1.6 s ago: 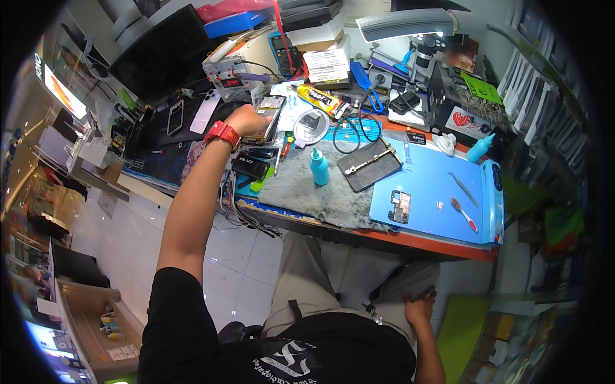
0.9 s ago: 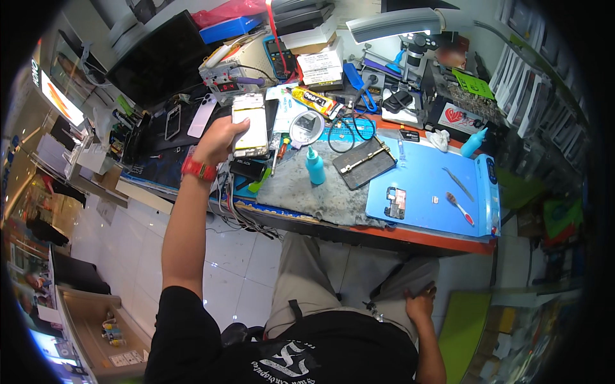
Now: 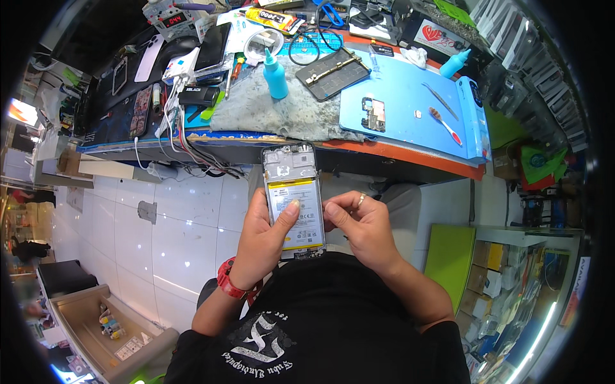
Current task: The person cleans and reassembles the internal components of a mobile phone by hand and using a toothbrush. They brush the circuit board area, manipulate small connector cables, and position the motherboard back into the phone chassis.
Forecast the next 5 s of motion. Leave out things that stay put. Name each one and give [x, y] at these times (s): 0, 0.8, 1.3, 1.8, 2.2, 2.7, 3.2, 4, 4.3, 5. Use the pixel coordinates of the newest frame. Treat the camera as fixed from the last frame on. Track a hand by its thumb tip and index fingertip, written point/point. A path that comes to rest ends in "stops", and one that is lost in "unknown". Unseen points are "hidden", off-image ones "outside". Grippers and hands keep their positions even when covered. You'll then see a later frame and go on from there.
open phone chassis with battery: [293, 203] [293, 200] [297, 207] [297, 215] [289, 215] [287, 214] [294, 216] [322, 243] [320, 248] [324, 242]
phone motherboard: [374, 114] [374, 114] [374, 114] [374, 114] [372, 115] [372, 100] [395, 96] [361, 230] [344, 200] [340, 203]
left hand: [295, 203]/[293, 192] [294, 202]/[291, 193] [300, 211]/[296, 195] [297, 218]/[294, 207] [289, 218]/[288, 207] [287, 216]/[286, 204] [293, 218]/[291, 210] [320, 252]/[319, 228] stops
right hand: [329, 208]/[324, 207] [361, 202]/[357, 204] [380, 199]/[376, 199] [393, 172]/[399, 159] [373, 136]/[371, 98] [368, 113]/[364, 87] [408, 103]/[402, 92] [392, 237]/[392, 218] [372, 205]/[365, 192] [371, 228]/[370, 218]

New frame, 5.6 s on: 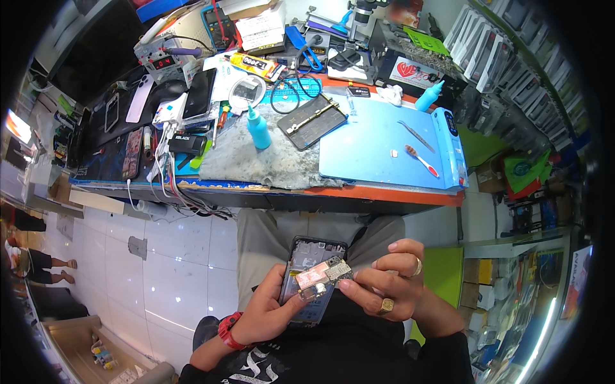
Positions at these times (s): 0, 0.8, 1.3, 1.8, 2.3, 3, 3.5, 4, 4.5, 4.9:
phone motherboard: [323, 276] [324, 256] [324, 259] [326, 259] [322, 256] [319, 255] [310, 254] [318, 255] stops
red and white toothbrush: [423, 161] [423, 161] [423, 161] [423, 161] [423, 161] [423, 161] [423, 161] [429, 158] [350, 270] [344, 271]
left hand: [308, 295]/[307, 274] [310, 297]/[308, 275] [312, 295]/[311, 276] [313, 294]/[312, 275] [312, 292]/[311, 271] [302, 279]/[311, 270] [290, 262]/[303, 267] [297, 262]/[303, 276] stops
right hand: [357, 287]/[345, 282] [351, 259]/[347, 250] [350, 258]/[343, 251] [350, 257]/[342, 249] [345, 256]/[344, 247] [343, 251]/[340, 243] [373, 218]/[376, 213] [432, 169]/[434, 166] [358, 271]/[367, 271] [352, 273]/[361, 274]

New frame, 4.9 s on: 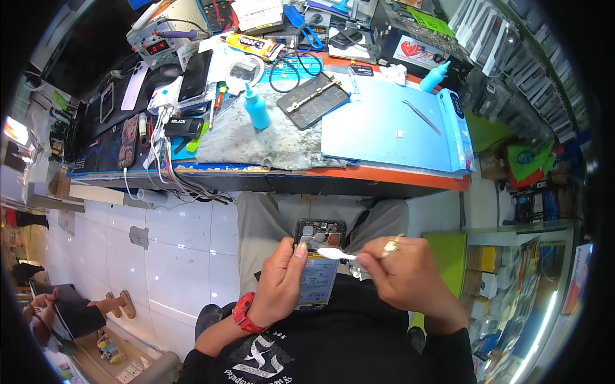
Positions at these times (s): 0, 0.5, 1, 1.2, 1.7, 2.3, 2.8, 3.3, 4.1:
open phone chassis with battery: [315, 266] [318, 267] [315, 267] [314, 267] [315, 275] [303, 296] [288, 308] [289, 303] [298, 308]
phone motherboard: [320, 235] [323, 237] [320, 235] [317, 237] [321, 245] [307, 269] [289, 285] [287, 283] [298, 291]
red and white toothbrush: [350, 256] [344, 255] [348, 253] [413, 224] [431, 140] [430, 145] stops
left hand: [301, 246]/[300, 261] [303, 245]/[307, 260] [300, 245]/[309, 256] [294, 246]/[306, 254] [294, 253]/[311, 255] [283, 280]/[301, 278] [267, 291]/[285, 289] [269, 285]/[288, 278] [282, 290]/[295, 288]
right hand: [358, 259]/[367, 260] [351, 256]/[362, 258] [358, 252]/[366, 255] [420, 227]/[419, 227] [436, 150]/[437, 145] [362, 244]/[361, 234] [307, 282]/[304, 271] [317, 284]/[311, 272] [310, 287]/[307, 279]

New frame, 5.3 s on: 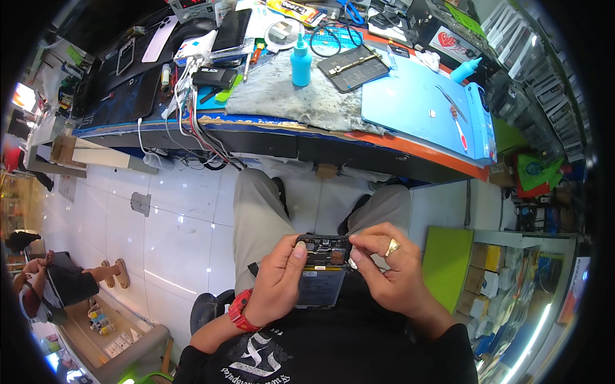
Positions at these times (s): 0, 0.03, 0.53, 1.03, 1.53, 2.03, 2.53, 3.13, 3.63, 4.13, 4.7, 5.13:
left hand: [301, 245]/[315, 246] [302, 245]/[315, 246] [306, 250]/[317, 245] [305, 251]/[318, 247] [310, 259]/[319, 239] [311, 255]/[318, 234] [311, 256]/[317, 240] [298, 248]/[309, 236] [301, 250]/[303, 219] [300, 253]/[308, 231] stops
right hand: [356, 252]/[354, 241] [356, 252]/[353, 240] [347, 253]/[355, 248] [345, 253]/[354, 248] [343, 253]/[356, 248] [340, 246]/[352, 244] [337, 244]/[346, 237] [355, 251]/[346, 238] [350, 241]/[341, 233] [348, 247]/[340, 243] [344, 265]/[338, 254] [347, 269]/[342, 261]

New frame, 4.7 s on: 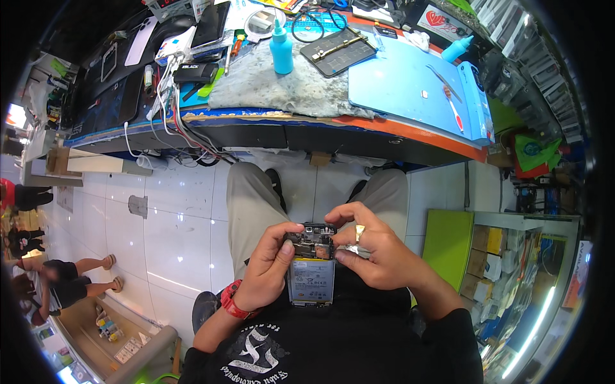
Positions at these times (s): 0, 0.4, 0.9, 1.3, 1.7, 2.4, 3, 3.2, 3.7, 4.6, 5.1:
phone motherboard: [311, 242] [312, 241] [316, 238] [315, 240] [314, 238] [311, 237] [307, 240] [309, 241] [317, 234] [322, 228] [314, 236]
left hand: [290, 245]/[301, 227] [293, 246]/[300, 224] [298, 244]/[305, 219] [298, 244]/[305, 218] [300, 243]/[305, 217] [298, 243]/[307, 227] [291, 243]/[301, 225] [291, 244]/[301, 226] [299, 239]/[307, 218] [303, 234]/[309, 214] [298, 241]/[306, 223]
right hand: [339, 256]/[332, 246] [342, 261]/[336, 253] [347, 246]/[345, 238] [339, 239]/[336, 229] [336, 234]/[340, 228] [330, 230]/[332, 223] [340, 248]/[325, 226] [337, 251]/[331, 229] [344, 250]/[344, 243] [350, 253]/[349, 243] [342, 241]/[340, 232]

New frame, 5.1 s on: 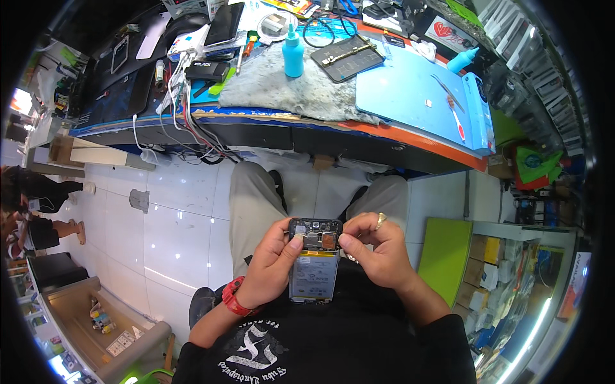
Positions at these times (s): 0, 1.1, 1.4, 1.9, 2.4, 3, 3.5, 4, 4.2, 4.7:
left hand: [299, 239]/[308, 222] [295, 233]/[314, 231] [300, 232]/[314, 232] [301, 231]/[313, 235] [305, 230]/[315, 237] [301, 230]/[311, 233] [296, 226]/[308, 226] [293, 228]/[307, 227] [286, 229]/[309, 222] [291, 240]/[306, 225]
right hand: [343, 241]/[341, 232] [333, 233]/[341, 233] [334, 229]/[341, 233] [334, 232]/[343, 237] [329, 235]/[339, 234] [327, 238]/[335, 234] [330, 246]/[333, 230] [328, 233]/[330, 225] [333, 239]/[333, 227] [330, 244]/[333, 230]

